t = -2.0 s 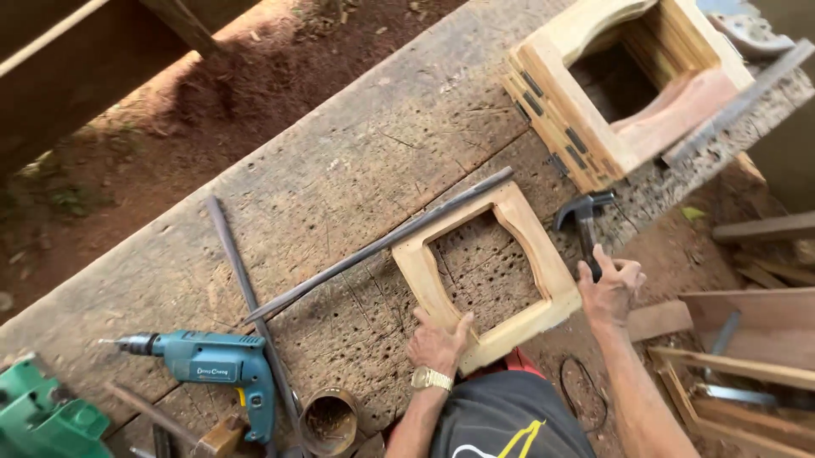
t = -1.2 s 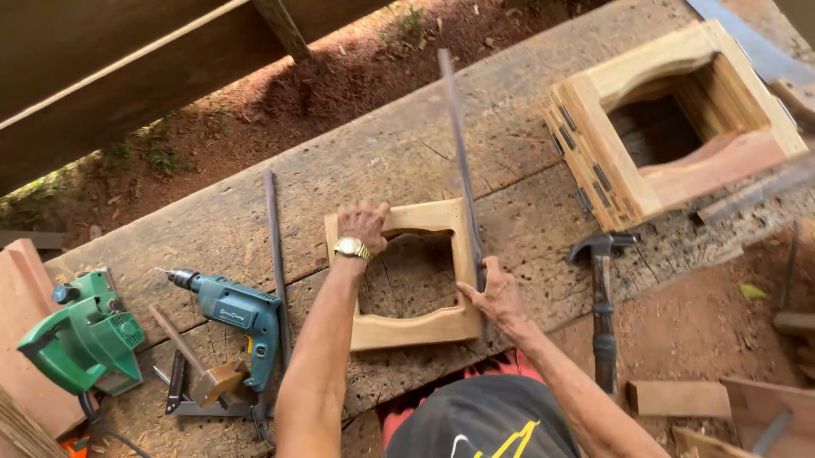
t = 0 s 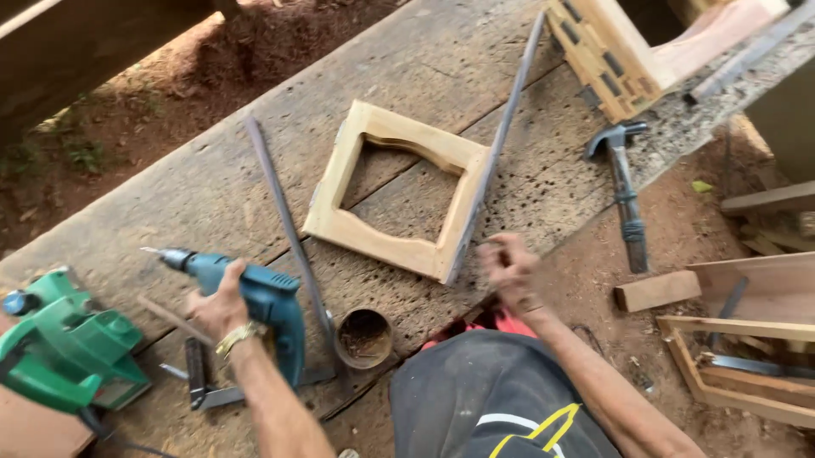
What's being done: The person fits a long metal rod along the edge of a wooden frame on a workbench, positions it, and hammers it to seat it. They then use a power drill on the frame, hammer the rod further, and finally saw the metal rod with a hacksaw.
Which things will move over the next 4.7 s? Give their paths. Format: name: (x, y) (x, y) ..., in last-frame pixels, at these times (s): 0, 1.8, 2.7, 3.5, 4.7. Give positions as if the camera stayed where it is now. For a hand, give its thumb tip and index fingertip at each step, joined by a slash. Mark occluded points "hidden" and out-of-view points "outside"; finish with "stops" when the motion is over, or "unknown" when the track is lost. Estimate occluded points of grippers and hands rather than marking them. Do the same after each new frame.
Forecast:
blue power drill: (248, 290) hidden (584, 291) (583, 292) (576, 293)
left hand: (240, 264)/(212, 289) (430, 306)/(429, 307) (537, 266)/(539, 260) (531, 267)/(534, 258) (530, 270)/(532, 262)

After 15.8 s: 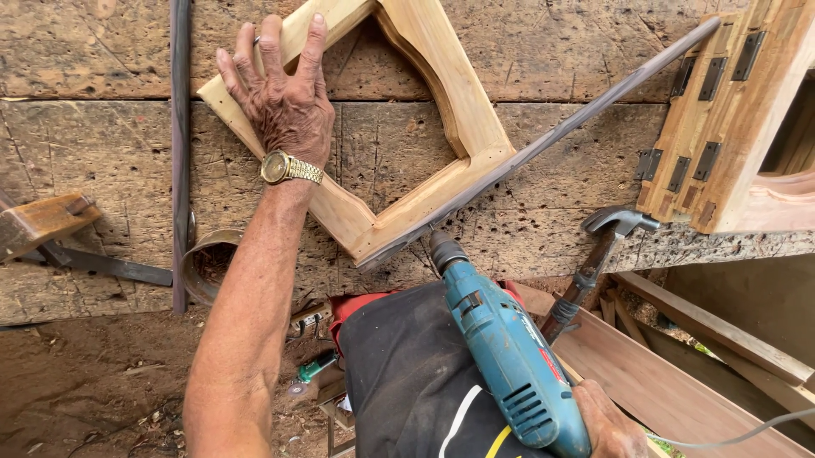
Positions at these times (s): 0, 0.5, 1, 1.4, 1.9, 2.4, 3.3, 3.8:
square wooden frame: (362, 121) (366, 116) (361, 115) (360, 103) stops
long grey rod: (540, 145) (545, 142) (531, 142) (491, 120) stops
claw hammer: (588, 271) (588, 271) (588, 271) (588, 271) (588, 271) (588, 271) (588, 271) (570, 242)
blue power drill: (503, 350) (528, 354) (559, 358) (496, 282) (113, 185) (105, 200) outside outside
left hand: (312, 67)/(320, 18) (298, 63)/(322, 13) (305, 60)/(298, 28) (484, 332)/(491, 310) (87, 271)/(49, 205) (125, 221)/(61, 226) (317, 274)/(324, 266) (410, 200)/(413, 191)

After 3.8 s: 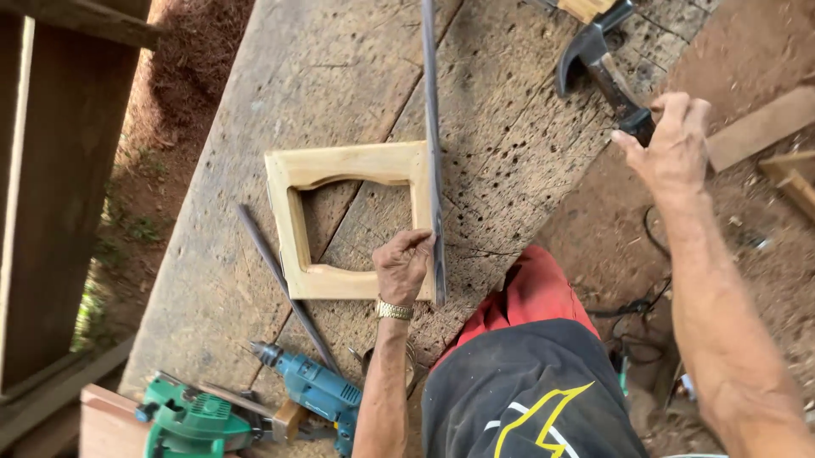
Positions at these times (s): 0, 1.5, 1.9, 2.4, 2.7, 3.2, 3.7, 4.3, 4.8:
square wooden frame: (354, 223) (354, 223) (355, 206) (378, 215) (379, 211) stops
long grey rod: (433, 140) (433, 140) (437, 159) (443, 136) (446, 133) (444, 129) stops
claw hammer: (620, 99) (455, 307) (458, 301) (480, 291) (484, 307) (476, 287) (467, 277) (479, 294) (479, 286)
left hand: (430, 237)/(428, 230) (418, 235)/(415, 217) (401, 253)/(452, 207) (433, 245)/(462, 188) (431, 243)/(463, 188) (432, 243)/(462, 188) (429, 244)/(463, 189) (431, 240)/(462, 182) (432, 240)/(459, 181)
right hand: (621, 137)/(663, 107) (443, 322)/(455, 296) (444, 324)/(460, 296) (467, 315)/(488, 285) (465, 326)/(485, 299) (462, 314)/(480, 291) (452, 303)/(470, 276) (458, 317)/(477, 290) (462, 308)/(478, 282)

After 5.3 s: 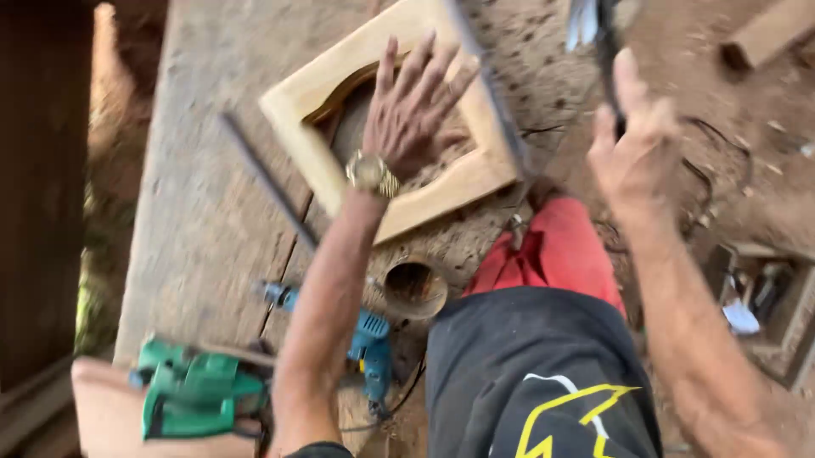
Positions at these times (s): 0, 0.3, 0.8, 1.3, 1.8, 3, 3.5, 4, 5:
claw hammer: (607, 57) (589, 95) (560, 102) (559, 66) (596, 172) (640, 208) (631, 176) (614, 172) (661, 187)
small metal nail punch: (373, 282) (373, 282) (381, 288) (390, 294) (397, 207) (539, 98) (538, 102) (538, 102) (517, 93)
left hand: (475, 134)/(473, 59) (331, 375)/(324, 380) (389, 332)/(396, 327) (375, 310)/(381, 301) (415, 220)/(408, 207) (550, 106)/(553, 95) (546, 111)/(565, 97) (535, 116)/(549, 104) (524, 110)/(531, 105)
right hand: (606, 117)/(628, 67) (578, 124)/(591, 75) (549, 135)/(558, 76) (557, 133)/(575, 74) (580, 193)/(606, 168) (623, 255)/(664, 205) (617, 227)/(652, 173) (610, 235)/(641, 183) (627, 249)/(681, 197)

